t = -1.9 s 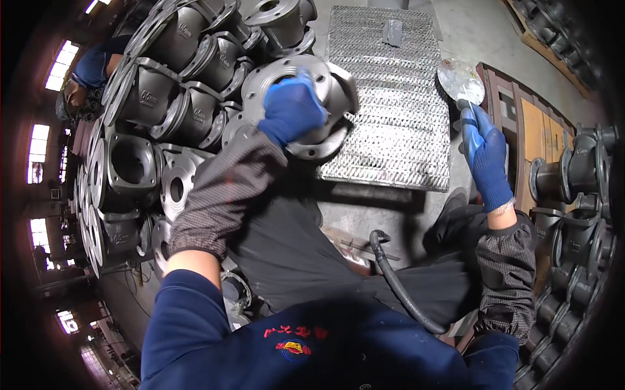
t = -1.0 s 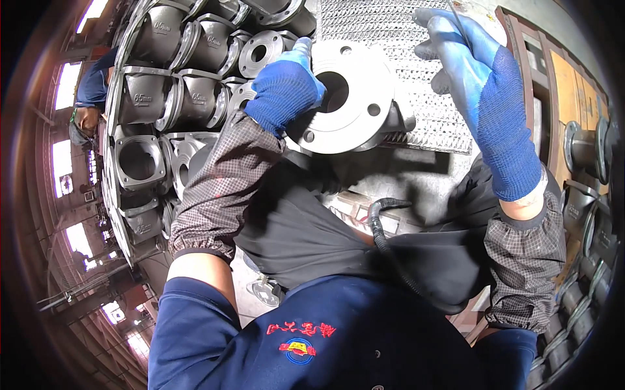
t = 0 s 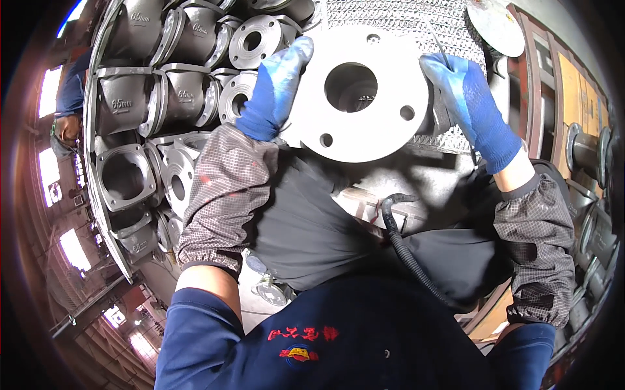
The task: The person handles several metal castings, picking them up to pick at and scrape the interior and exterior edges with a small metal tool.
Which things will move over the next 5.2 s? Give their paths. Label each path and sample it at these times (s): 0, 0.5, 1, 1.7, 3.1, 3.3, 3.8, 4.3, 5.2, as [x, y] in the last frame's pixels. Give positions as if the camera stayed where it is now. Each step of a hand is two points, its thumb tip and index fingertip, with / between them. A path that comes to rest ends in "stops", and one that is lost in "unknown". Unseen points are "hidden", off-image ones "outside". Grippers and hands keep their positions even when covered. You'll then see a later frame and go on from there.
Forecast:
gray flanged valve body casting: [363, 97] [339, 72] [372, 65] [447, 117] [403, 119] [410, 116] [398, 104] [354, 109] [355, 123]
thin flat metal scraper blade: [449, 73] [411, 57] [443, 10] hidden [485, 169] [528, 142] [489, 149] [448, 144] [435, 176]
left hand: [298, 43]/[317, 48] [270, 37]/[284, 40] [306, 10]/[321, 18] [478, 90]/[456, 86] [380, 131]/[367, 72] [367, 121]/[381, 93] [344, 114]/[341, 76] [276, 85]/[296, 75] [272, 100]/[290, 87]
right hand: [423, 61]/[423, 73] [383, 27]/[355, 2] [410, 15]/[419, 16] [507, 84]/[494, 75] [495, 64]/[447, 79] [558, 77]/[518, 70] [477, 97]/[465, 108] [438, 92]/[421, 92] [433, 114]/[423, 102]

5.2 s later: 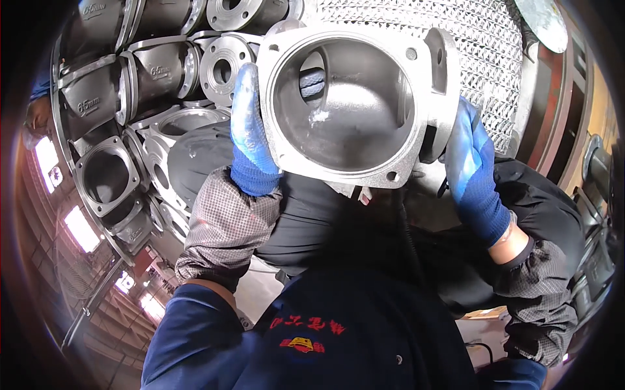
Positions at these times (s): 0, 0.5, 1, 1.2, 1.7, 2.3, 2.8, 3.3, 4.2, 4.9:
gray flanged valve body casting: [353, 105] [348, 63] [349, 37] [351, 38] [351, 73] [391, 90] [404, 70] [362, 43] [334, 32] [386, 73]
thin flat metal scraper blade: [446, 180] [462, 120] [460, 101] [457, 104] [446, 135] [462, 166] [479, 146] [464, 121] [440, 118] [463, 140]
left hand: [247, 78]/[271, 56] [262, 45]/[270, 21] [245, 26]/[265, 3] [254, 34]/[257, 9] [244, 80]/[261, 48] [376, 183]/[336, 68] [371, 66]/outside [289, 45]/[294, 9] [223, 13]/outside [310, 61]/[323, 21]
right hand: [455, 105]/[443, 84] [454, 61]/[443, 61] [452, 25]/[431, 40] [454, 26]/[433, 38] [453, 58]/[421, 63] [478, 101]/[457, 97] [499, 66]/[471, 77] [459, 52]/[438, 58] [452, 19]/[425, 19] [484, 41]/[447, 38]

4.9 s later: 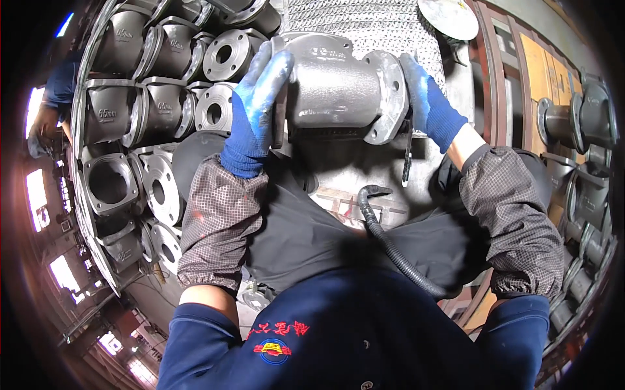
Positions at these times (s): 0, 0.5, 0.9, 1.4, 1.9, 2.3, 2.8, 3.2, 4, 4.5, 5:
gray flanged valve body casting: [334, 90] [334, 90] [331, 92] [335, 93] [328, 91] [326, 96] [325, 91] [335, 94] [327, 91] [317, 78] [312, 78]
thin flat metal scraper blade: [409, 136] [379, 74] [395, 152] [412, 165] [431, 166] [455, 167] [280, 130] [307, 216] [417, 138] [406, 143] [310, 127]
rotary grinder with ribbed flexible shaft: [368, 214] [368, 214] [368, 214] [368, 214] [407, 228] [405, 189] [336, 193] [306, 185] [414, 181] [390, 187] [296, 185]
left hand: [283, 79]/[289, 53] [288, 85]/[280, 54] [271, 78]/[278, 57] [287, 98]/[272, 67] [277, 83]/[264, 53] [232, 79]/[274, 50] [265, 87]/[264, 51] [267, 83]/[275, 53] [278, 86]/[277, 55] [249, 44]/[263, 44] [240, 55]/[251, 40]
right hand: [403, 54]/[380, 63] [391, 85]/[374, 57] [393, 167]/[384, 161] [412, 170]/[404, 181] [389, 209]/[392, 201] [422, 207]/[397, 166] [287, 154]/[307, 141] [283, 134]/[268, 172] [400, 154]/[383, 149] [381, 150]/[358, 149] [281, 140]/[268, 156]

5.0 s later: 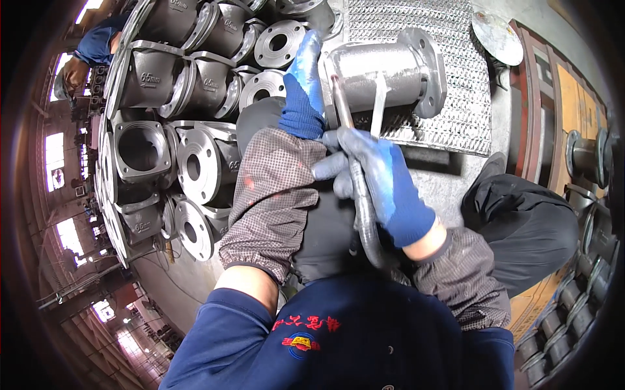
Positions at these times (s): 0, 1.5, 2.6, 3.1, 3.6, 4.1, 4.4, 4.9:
gray flanged valve body casting: [376, 76] [387, 98] [394, 100] [396, 99] [392, 91] [387, 78] [389, 75] [383, 72]
thin flat metal scraper blade: [377, 122] [384, 140] [390, 140] [396, 145] [394, 133] [388, 124] [390, 124] [384, 138]
rotary grinder with ribbed flexible shaft: [357, 175] [368, 186] [368, 189] [369, 196] [376, 181] [375, 177] [375, 178] [378, 186]
left hand: [309, 41]/[319, 29] [345, 99]/[338, 78] [348, 92]/[355, 78] [347, 87]/[355, 74] [343, 63]/[349, 52] [320, 29]/[336, 26] [325, 30]/[336, 23] [317, 24]/[333, 23]
right hand: [349, 128]/[327, 144] [361, 132]/[332, 150] [363, 131]/[338, 152] [364, 145]/[341, 159] [367, 131]/[344, 143] [361, 134]/[350, 144] [362, 131]/[354, 142] [362, 149]/[353, 157]

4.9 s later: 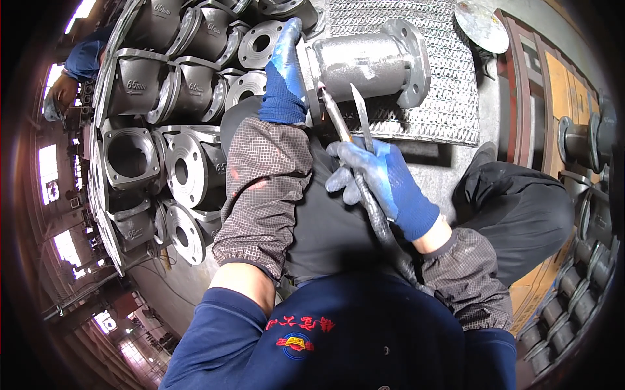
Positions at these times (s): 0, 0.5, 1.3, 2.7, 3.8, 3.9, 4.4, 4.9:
gray flanged valve body casting: [363, 66] [370, 65] [382, 53] [365, 58] [360, 64] [360, 64] [370, 59] [368, 56]
thin flat metal scraper blade: [366, 132] [371, 107] [285, 62] [504, 57] [485, 18] [481, 16] [522, 47] [500, 85]
rotary grinder with ribbed flexible shaft: [361, 180] [366, 167] [353, 146] [343, 114] stops
left hand: [295, 23]/[311, 21] [300, 17]/[312, 14] [296, 35]/[317, 18] [328, 54]/[326, 30] [333, 56]/[325, 30] [334, 56]/[328, 29] [325, 45]/[333, 35] [331, 54]/[329, 34]
right hand: [344, 143]/[336, 152] [348, 114]/[333, 123] [317, 73]/[319, 53] [401, 52]/[395, 48] [389, 47]/[389, 45] [377, 35]/[377, 33] [400, 22]/[373, 14] [405, 60]/[377, 54]

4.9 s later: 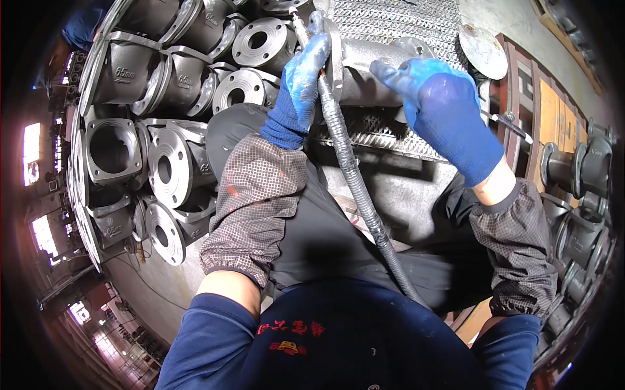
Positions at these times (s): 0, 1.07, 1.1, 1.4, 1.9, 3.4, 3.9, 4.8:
gray flanged valve body casting: [369, 70] [369, 69] [369, 69] [362, 73] [370, 71] [378, 80] [373, 77] [368, 74]
thin flat metal scraper blade: [498, 119] [496, 133] [496, 135] [499, 130] [342, 54] [395, 145] [396, 135] [388, 117]
rotary grinder with ribbed flexible shaft: [335, 127] [336, 125] [336, 125] [333, 127] [323, 130] [368, 186] [372, 175] [372, 165]
left hand: [332, 64]/[333, 43] [329, 66]/[328, 41] [329, 66]/[329, 41] [323, 68]/[323, 41] [294, 45]/[314, 33] [329, 70]/[334, 36] [321, 68]/[324, 39] [320, 65]/[319, 33]
right hand: [408, 82]/[381, 72] [399, 87]/[391, 73] [399, 88]/[392, 75] [398, 70]/[390, 60] [344, 79]/[384, 42] [369, 137]/[341, 135] [378, 127]/[343, 126] [366, 123]/[339, 130]

